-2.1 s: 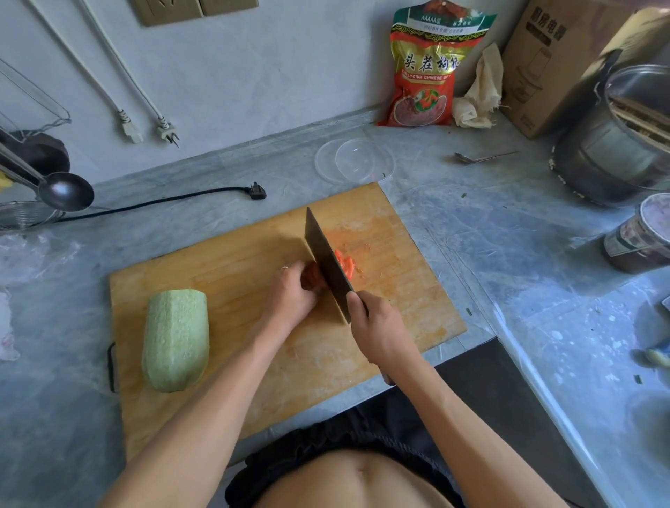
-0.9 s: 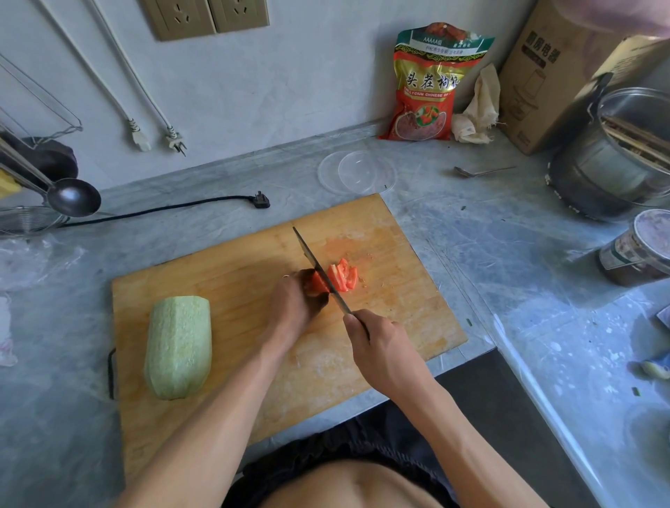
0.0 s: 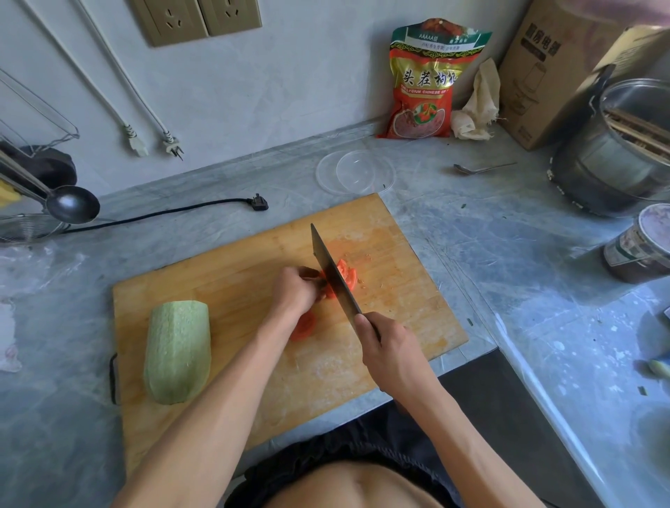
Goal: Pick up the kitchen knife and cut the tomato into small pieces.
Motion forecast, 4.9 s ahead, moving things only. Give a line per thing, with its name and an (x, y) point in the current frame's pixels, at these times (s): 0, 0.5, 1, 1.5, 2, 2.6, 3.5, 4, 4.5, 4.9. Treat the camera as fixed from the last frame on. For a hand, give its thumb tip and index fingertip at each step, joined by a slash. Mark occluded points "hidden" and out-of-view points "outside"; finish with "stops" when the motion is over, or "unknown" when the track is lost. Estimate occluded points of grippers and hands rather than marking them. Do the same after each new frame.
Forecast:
steel kitchen cleaver: (335, 274) (330, 273) (329, 270) (326, 265) (325, 269) (332, 271) (323, 272) stops
right hand: (359, 315)/(368, 347) (351, 314)/(361, 344) (350, 312)/(359, 341) (344, 305)/(350, 334) (344, 309)/(350, 338) (354, 309)/(357, 341) (344, 313)/(350, 343) (341, 309)/(347, 339) (340, 309)/(347, 337) (339, 303)/(344, 330)

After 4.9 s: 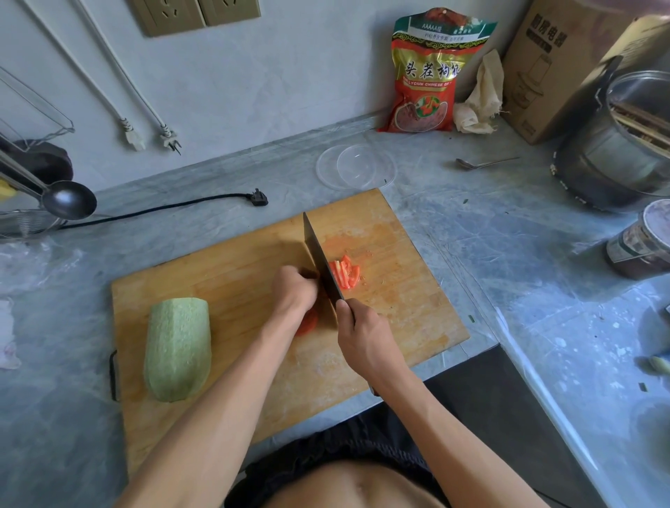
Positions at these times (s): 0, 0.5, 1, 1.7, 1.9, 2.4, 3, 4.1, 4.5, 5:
steel kitchen cleaver: (322, 264) (327, 266) (353, 259) (391, 253) (398, 242) (388, 217) (332, 268) (326, 260) (329, 267) (320, 277)
sliced tomato half: (344, 274) (340, 280) (340, 280) (356, 260) stops
tomato half: (308, 322) (308, 322) (308, 322) (308, 322) (308, 322) (308, 322) (299, 321) (313, 281) (314, 280) (309, 286)
left hand: (316, 281)/(322, 282) (314, 286)/(321, 286) (294, 282)/(296, 274) (343, 268)/(351, 239) (337, 270)/(319, 237) (342, 253)/(336, 232) (316, 336)/(283, 302) (328, 295)/(306, 281) (328, 290)/(317, 276) (321, 296)/(310, 283)
right hand: (341, 301)/(346, 328) (348, 301)/(353, 330) (379, 290)/(381, 322) (414, 286)/(412, 312) (421, 276)/(416, 301) (411, 250)/(409, 273) (367, 292)/(370, 317) (359, 294)/(374, 322) (364, 298)/(381, 324) (357, 311)/(378, 338)

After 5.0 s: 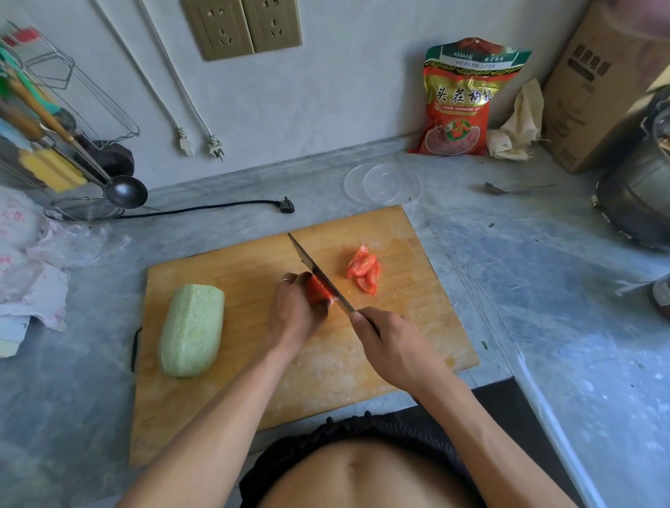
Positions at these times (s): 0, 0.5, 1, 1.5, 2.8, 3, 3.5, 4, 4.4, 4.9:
steel kitchen cleaver: (321, 275) (316, 274) (313, 273) (321, 274) (316, 269) (333, 266) (316, 275) (311, 270) (318, 275) (321, 277)
right hand: (354, 313)/(371, 343) (348, 313)/(362, 342) (345, 310)/(356, 338) (351, 305)/(366, 333) (344, 300)/(351, 323) (358, 292)/(368, 320) (351, 310)/(364, 337) (339, 301)/(353, 327) (349, 307)/(364, 332) (351, 311)/(365, 337)

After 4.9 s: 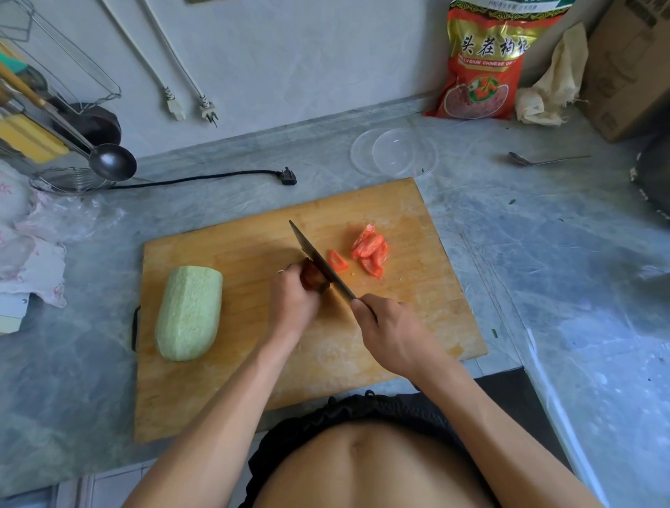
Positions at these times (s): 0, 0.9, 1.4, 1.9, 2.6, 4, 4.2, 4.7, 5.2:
tomato half: (314, 275) (312, 276) (310, 278) (313, 275) (312, 275) (312, 277) (310, 279) (294, 282) (305, 289)
left hand: (324, 283)/(325, 271) (322, 285)/(324, 273) (325, 288)/(322, 278) (326, 285)/(323, 273) (326, 282)/(325, 272) (328, 287)/(324, 272) (328, 289)/(320, 280) (315, 279)/(296, 267) (309, 290)/(306, 276)
right hand: (354, 301)/(368, 329) (349, 295)/(354, 317) (349, 308)/(362, 337) (349, 309)/(361, 338) (354, 305)/(367, 335) (343, 295)/(354, 316) (348, 288)/(358, 314) (355, 290)/(363, 317) (348, 319)/(358, 347)

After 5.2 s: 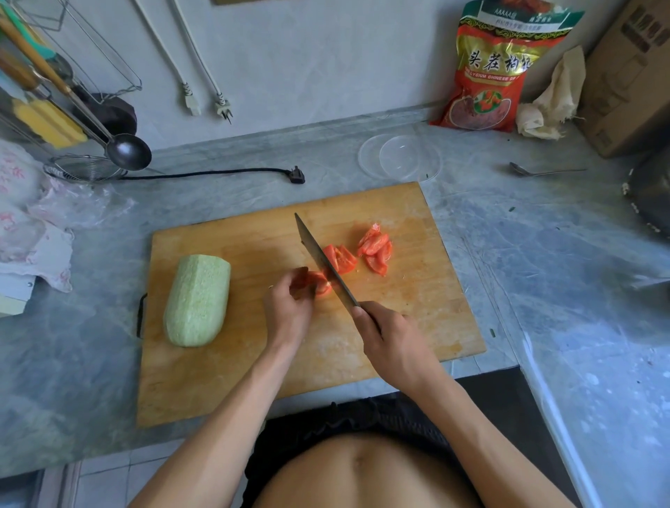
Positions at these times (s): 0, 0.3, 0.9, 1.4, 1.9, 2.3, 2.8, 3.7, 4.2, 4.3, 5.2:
steel kitchen cleaver: (327, 264) (320, 268) (318, 294) (313, 294) (309, 287) (305, 294) (308, 287) (330, 251) (393, 261) (416, 261) (477, 251)
tomato half: (312, 282) (309, 290) (306, 311) (300, 306) (299, 310) (299, 308) (297, 308) (290, 299) (281, 301) stops
small tomato scrap: hidden hidden hidden hidden hidden hidden hidden (321, 294) (328, 286) (352, 280) (468, 273)
left hand: (316, 283)/(313, 270) (308, 292)/(307, 282) (314, 307)/(309, 304) (312, 304)/(304, 297) (311, 309)/(303, 298) (306, 311)/(303, 299) (300, 309)/(296, 297) (299, 294)/(292, 276) (327, 296)/(331, 294) (354, 288)/(360, 285) (371, 262)/(379, 259)
right hand: (356, 309)/(365, 336) (348, 313)/(355, 340) (351, 340)/(359, 366) (350, 337)/(362, 367) (342, 329)/(355, 357) (342, 333)/(348, 350) (342, 317)/(354, 339) (367, 290)/(373, 314) (424, 302)/(420, 324) (446, 303)/(443, 328) (502, 297)/(487, 321)

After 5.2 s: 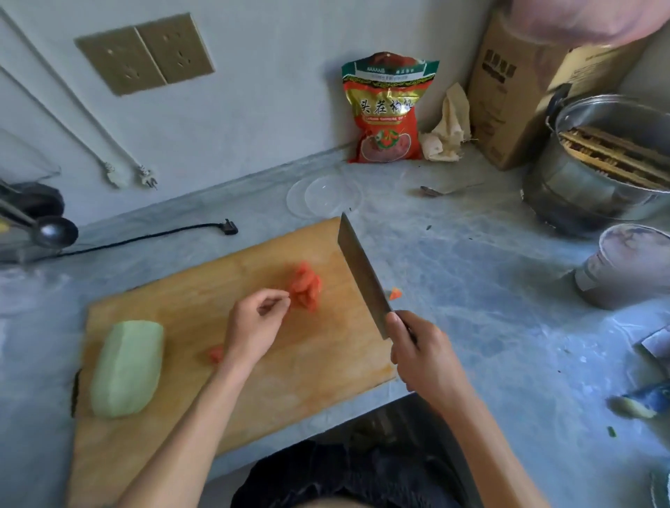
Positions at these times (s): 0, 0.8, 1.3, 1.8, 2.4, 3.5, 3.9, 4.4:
steel kitchen cleaver: (364, 275) (247, 312) (232, 315) (222, 315) (213, 312) (226, 306) stops
tomato half: (217, 354) (231, 351) (236, 336) (231, 327) (231, 327) (244, 317) stops
left hand: (286, 302)/(290, 298) (249, 359)/(215, 331) (250, 345)/(229, 326) (235, 339)/(226, 319) (238, 339)/(228, 321) (251, 331)/(246, 317) (246, 331)/(243, 318) (241, 328)/(243, 320)
right hand: (391, 314)/(386, 338) (279, 334)/(289, 355) (261, 339)/(274, 359) (253, 338)/(265, 358) (242, 336)/(257, 358) (259, 333)/(276, 359) (255, 337)/(269, 361) (257, 340)/(268, 362)

